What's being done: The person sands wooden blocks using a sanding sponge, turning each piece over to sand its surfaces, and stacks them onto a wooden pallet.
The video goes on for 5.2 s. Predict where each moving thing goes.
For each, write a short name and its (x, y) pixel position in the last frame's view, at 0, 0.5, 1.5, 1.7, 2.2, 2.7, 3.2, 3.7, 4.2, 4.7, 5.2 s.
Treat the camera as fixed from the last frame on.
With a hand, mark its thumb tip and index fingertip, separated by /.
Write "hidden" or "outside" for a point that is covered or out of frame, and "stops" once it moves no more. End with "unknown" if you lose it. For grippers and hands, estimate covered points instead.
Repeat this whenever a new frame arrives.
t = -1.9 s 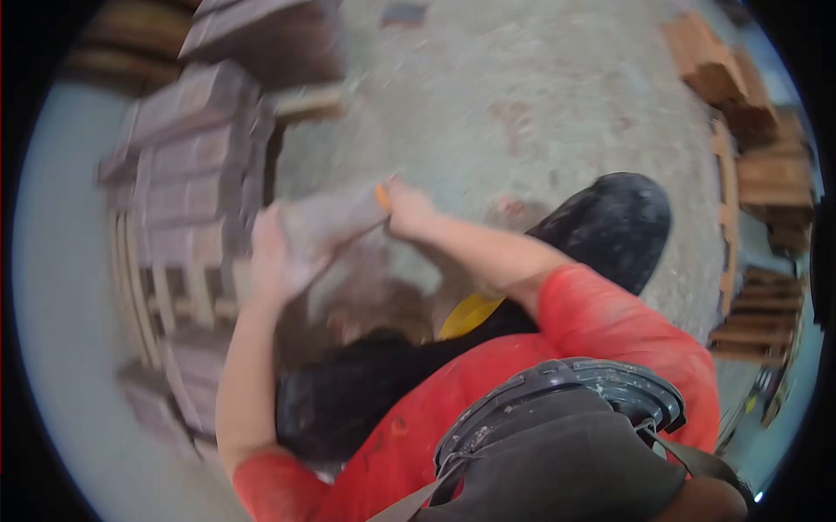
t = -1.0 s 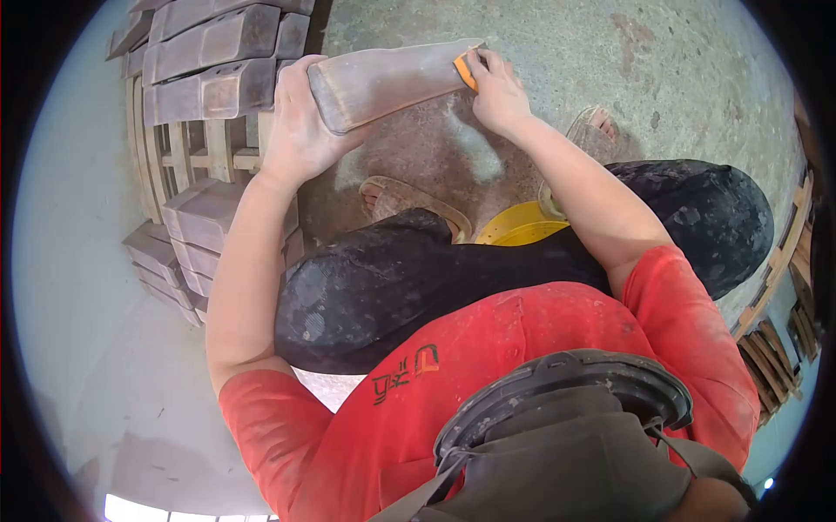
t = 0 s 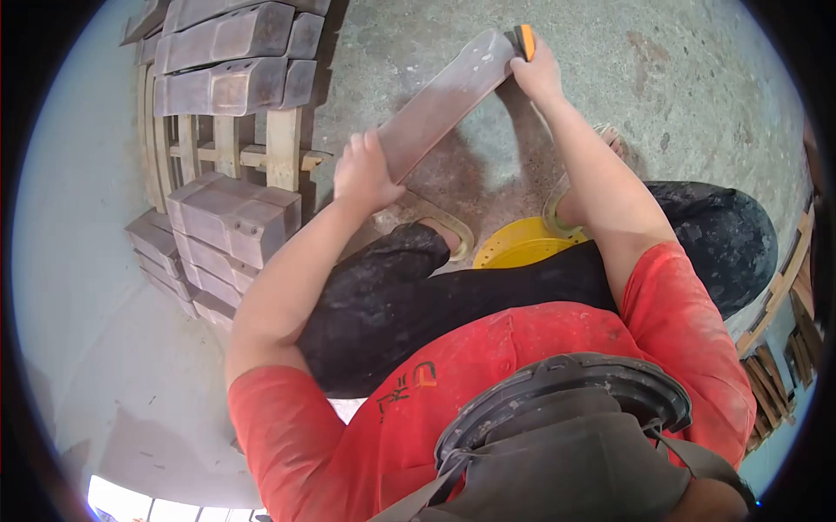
gray-brown wooden block: (438, 107) (474, 66) stops
orange and gray sanding sponge: (522, 43) (509, 64) (526, 37) (536, 9) (525, 20) (542, 21) (534, 12) (540, 22) (549, 37) (538, 29) (537, 44)
left hand: (399, 181)/(374, 131) (477, 105)/(443, 63) (476, 104)/(444, 67) (475, 102)/(442, 65) (496, 95)/(466, 54) (490, 87)/(460, 46) stops
right hand: (516, 59)/(525, 31) (496, 81)/(485, 45) (529, 54)/(507, 33) (539, 24)/(536, 1) (522, 46)/(507, 14) (535, 48)/(518, 20) (526, 40)/(508, 10) (533, 44)/(518, 16) (534, 62)/(519, 42) (539, 52)/(520, 32) (537, 69)/(501, 42)

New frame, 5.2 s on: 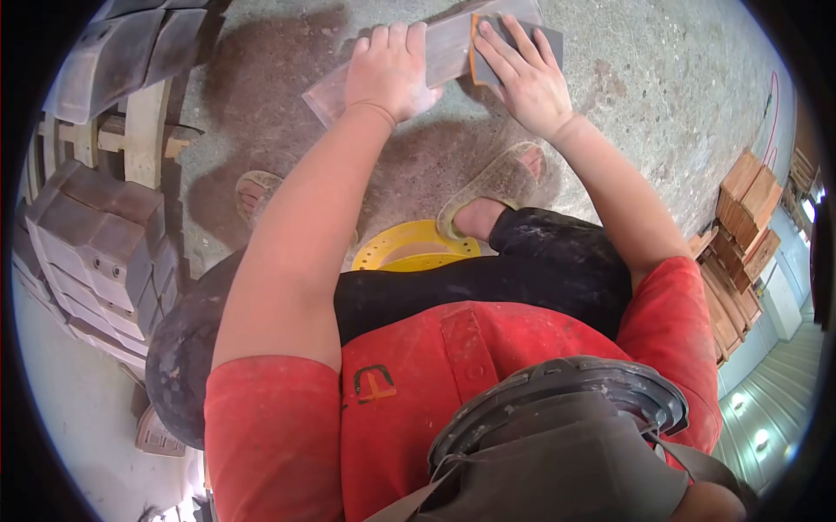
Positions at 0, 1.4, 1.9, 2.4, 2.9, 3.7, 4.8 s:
orange and gray sanding sponge: (515, 54) (497, 59) (504, 55) (528, 39) (528, 51) (513, 46) (532, 39)
right hand: (496, 78)/(472, 36) (492, 91)/(469, 58) (483, 89)/(465, 50) (529, 54)/(518, 16) (501, 81)/(489, 38) (519, 77)/(496, 49) (516, 53)/(514, 23)

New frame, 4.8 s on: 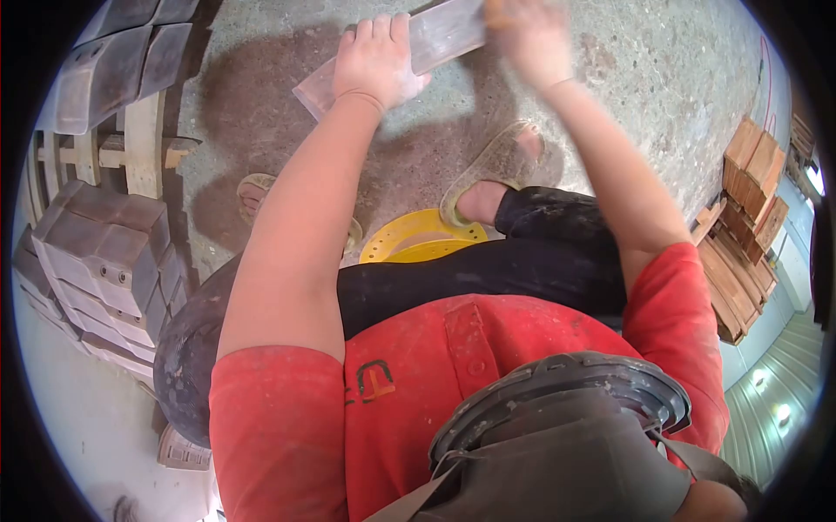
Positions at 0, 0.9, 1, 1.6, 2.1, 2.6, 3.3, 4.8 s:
gray-brown wooden block: (413, 46) (396, 52) (400, 48) (320, 125) (335, 120) (328, 119) (302, 110) (305, 104)
orange and gray sanding sponge: (509, 16) (510, 12) outside (351, 70) (316, 98) (377, 50) (374, 69) (400, 93)
left hand: (421, 77)/(401, 20) (341, 119)/(299, 80) (342, 115)/(298, 78) (285, 205)/(209, 98) (276, 186)/(228, 60) (276, 191)/(227, 69) (256, 177)/(216, 53) (284, 140)/(187, 58)
right hand: (496, 31)/(489, 2) (477, 6)/outside outside (328, 100)/(329, 57) (315, 158)/(301, 86) (349, 77)/(363, 45) (382, 97)/(372, 40) (365, 129)/(364, 84)

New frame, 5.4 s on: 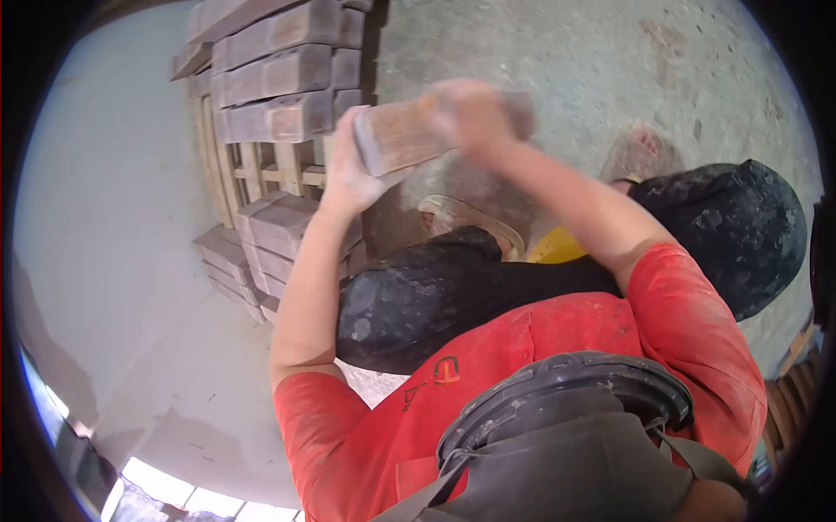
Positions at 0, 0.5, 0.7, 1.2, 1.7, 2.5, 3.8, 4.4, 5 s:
gray-brown wooden block: (421, 130) (441, 116) (427, 115) (409, 129) (413, 125) (415, 109) (462, 127) (430, 120) (446, 90)
orange and gray sanding sponge: (435, 108) (516, 78) (417, 93) (432, 132) (474, 94) (477, 83) (391, 137) (498, 93) (385, 96)
left hand: (412, 171)/(368, 108) (427, 162)/(382, 92) (434, 142)/(384, 81) (411, 165)/(367, 102) (406, 156)/(349, 115) (396, 157)/(347, 104) (393, 122)/(381, 96) (412, 156)/(358, 90) (412, 99)/(346, 71)
right hand: (429, 122)/(435, 99) (506, 80)/(518, 74) (408, 132)/(409, 65) (443, 162)/(417, 122) (448, 120)/(449, 82) (469, 96)/(480, 65) (395, 184)/(361, 136) (485, 110)/(485, 85) (411, 122)/(364, 89)

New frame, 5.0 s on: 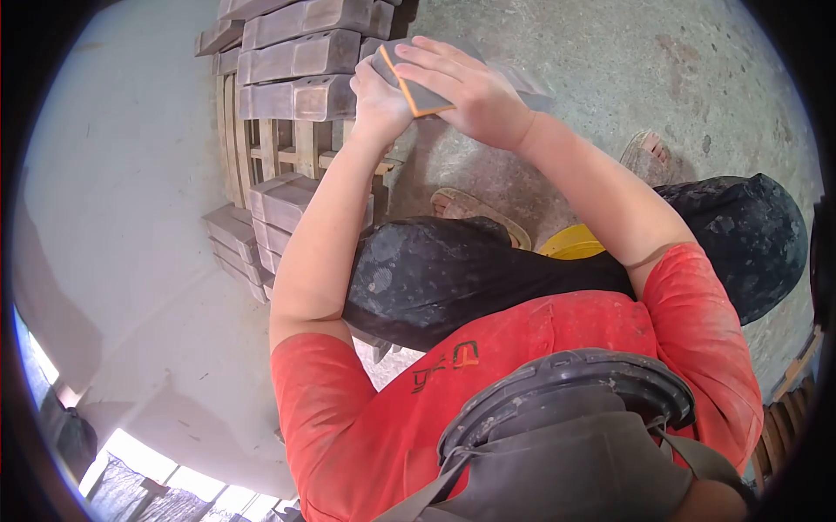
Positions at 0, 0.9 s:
gray-brown wooden block: (470, 82) (441, 77)
orange and gray sanding sponge: (415, 78) (498, 59)
left hand: (438, 87)/(376, 56) (425, 115)/(371, 57)
right hand: (436, 106)/(397, 68) (489, 57)/(507, 44)

